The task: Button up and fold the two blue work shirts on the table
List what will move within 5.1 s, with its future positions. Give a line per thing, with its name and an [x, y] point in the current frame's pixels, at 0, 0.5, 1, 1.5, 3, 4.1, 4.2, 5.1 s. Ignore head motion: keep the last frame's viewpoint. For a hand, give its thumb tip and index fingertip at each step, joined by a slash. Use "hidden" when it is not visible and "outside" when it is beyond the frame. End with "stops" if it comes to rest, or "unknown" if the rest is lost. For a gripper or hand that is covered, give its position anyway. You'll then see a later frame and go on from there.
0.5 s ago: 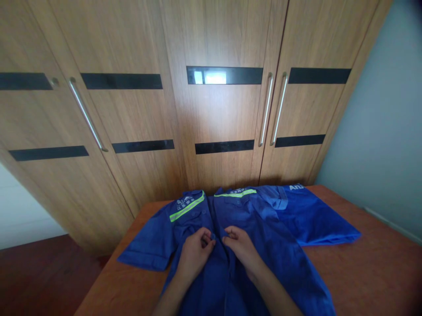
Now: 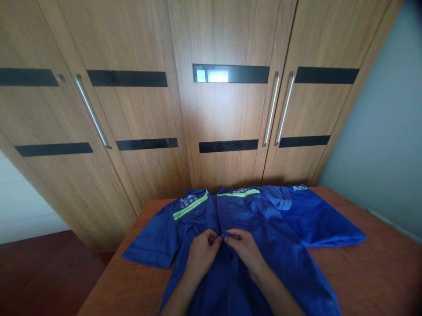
blue work shirt with yellow reflective stripe: [226, 262] [226, 260] [225, 260] [224, 258] [225, 259] [228, 262] [228, 263] [221, 253]
left hand: [219, 238]/[220, 241] [221, 238]/[220, 239] [214, 234]/[216, 235] [218, 234]/[221, 237] [222, 238]/[224, 237] [219, 246]/[219, 256] [213, 250]/[214, 259] [210, 222]/[211, 223]
right hand: [223, 238]/[221, 237] [225, 237]/[222, 236] [221, 239]/[220, 236] [224, 235]/[221, 232] [228, 237]/[226, 238] [237, 242]/[233, 243] [240, 245]/[235, 245] [223, 226]/[220, 219]

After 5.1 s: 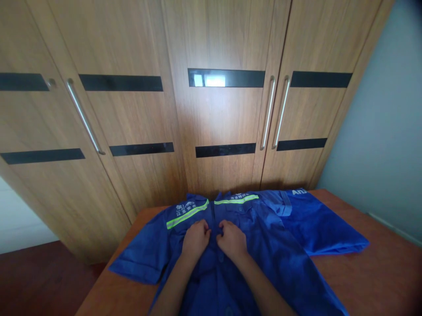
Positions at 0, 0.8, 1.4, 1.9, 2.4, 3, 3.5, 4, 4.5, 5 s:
blue work shirt with yellow reflective stripe: [220, 265] [225, 259] [224, 262] stops
left hand: [208, 231]/[209, 231] [216, 223]/[218, 224] [214, 224]/[218, 224] [214, 222]/[216, 226] [215, 225]/[214, 225] [218, 226]/[217, 224] [217, 225]/[218, 226] [209, 216]/[214, 215] [211, 218]/[213, 218] [209, 217]/[210, 217]
right hand: [221, 235]/[218, 227] [223, 223]/[220, 219] [221, 228]/[218, 221] [216, 240]/[214, 223] [221, 226]/[220, 229] [221, 222]/[222, 227] [222, 223]/[225, 229] [230, 241]/[229, 245] [226, 233]/[228, 237] [218, 219]/[216, 216]

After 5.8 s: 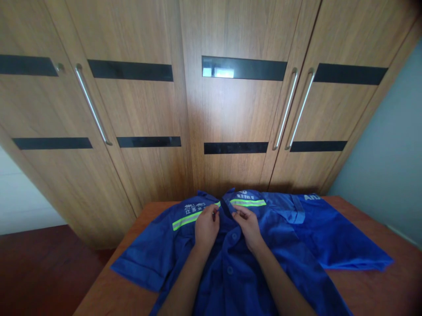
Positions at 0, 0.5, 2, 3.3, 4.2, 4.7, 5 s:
left hand: [217, 214]/[221, 210] [222, 214]/[225, 211] [221, 215]/[219, 213] [225, 224]/[228, 229] [209, 198]/[206, 199] [215, 196]/[209, 194] [208, 194]/[204, 192]
right hand: [231, 212]/[230, 208] [229, 217]/[226, 212] [226, 220]/[222, 213] [220, 194]/[222, 192] [265, 236]/[260, 218] [254, 219]/[251, 210] [262, 197]/[256, 189]

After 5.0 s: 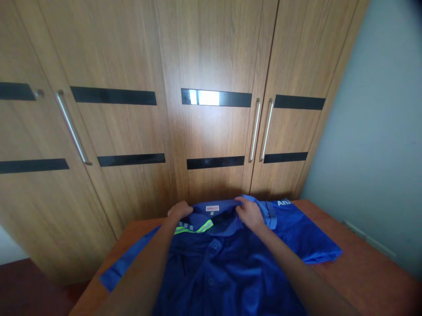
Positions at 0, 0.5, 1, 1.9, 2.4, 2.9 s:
blue work shirt with yellow reflective stripe: [212, 272] [207, 252] [205, 262] [211, 267] stops
left hand: [192, 209]/[189, 207] [179, 156]/[179, 151] [168, 222]/[166, 218] [141, 274]/[145, 274] unknown
right hand: [239, 208]/[234, 200] [229, 152]/[227, 148] [240, 203]/[237, 202] [277, 242]/[282, 244] [252, 203]/[253, 210] [260, 190]/[259, 187]

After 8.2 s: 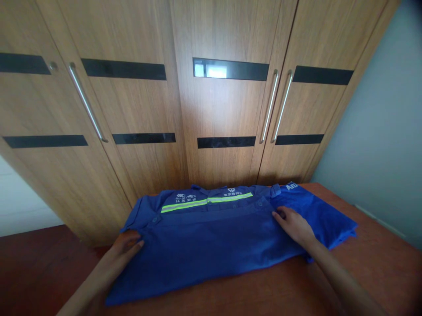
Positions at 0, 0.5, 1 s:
left hand: [144, 239]/[143, 238] [148, 230]/[146, 224] [147, 246]/[146, 244]
right hand: [274, 212]/[276, 213] [270, 203]/[269, 203] [276, 222]/[273, 223]

